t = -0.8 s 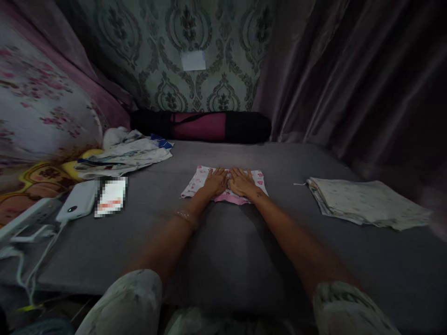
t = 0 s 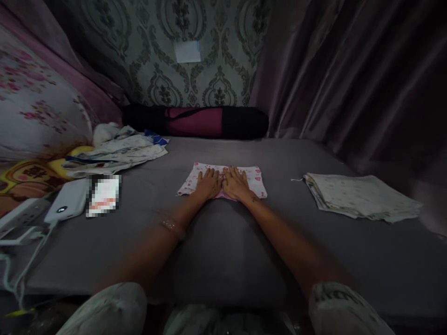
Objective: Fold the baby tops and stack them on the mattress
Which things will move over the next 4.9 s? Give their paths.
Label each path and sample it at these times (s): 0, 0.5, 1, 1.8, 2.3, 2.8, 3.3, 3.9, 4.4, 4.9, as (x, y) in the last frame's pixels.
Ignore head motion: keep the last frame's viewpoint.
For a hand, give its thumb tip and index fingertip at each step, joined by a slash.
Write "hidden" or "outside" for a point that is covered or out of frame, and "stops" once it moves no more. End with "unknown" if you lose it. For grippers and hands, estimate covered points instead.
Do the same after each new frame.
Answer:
left hand: (221, 178)/(219, 172) (221, 179)/(218, 173) (223, 180)/(217, 173) (215, 176)/(209, 168) (204, 171)/(200, 167) (202, 172)/(200, 167) (195, 175)/(198, 169) (193, 177)/(195, 172) (189, 176)/(193, 170) (181, 173)/(187, 167)
right hand: (225, 180)/(224, 170) (223, 181)/(223, 172) (228, 179)/(228, 171) (235, 177)/(237, 170) (247, 173)/(248, 169) (243, 173)/(246, 167) (239, 176)/(243, 169) (224, 177)/(228, 170) (214, 173)/(221, 167) (207, 171)/(212, 166)

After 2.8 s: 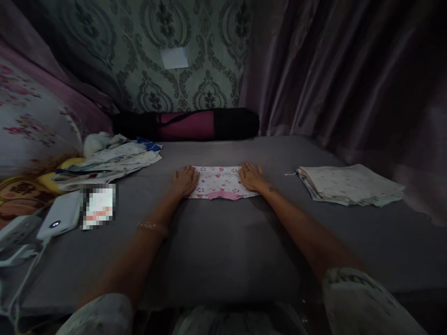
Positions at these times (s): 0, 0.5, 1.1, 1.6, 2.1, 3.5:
left hand: (197, 174)/(196, 169) (191, 178)/(193, 172) (189, 180)/(191, 175) (185, 179)/(189, 173) (177, 177)/(182, 171) (182, 173)/(187, 168)
right hand: (239, 171)/(241, 166) (235, 174)/(238, 168) (220, 177)/(224, 170) (210, 174)/(216, 168) (203, 173)/(208, 167) (195, 166)/(196, 158)

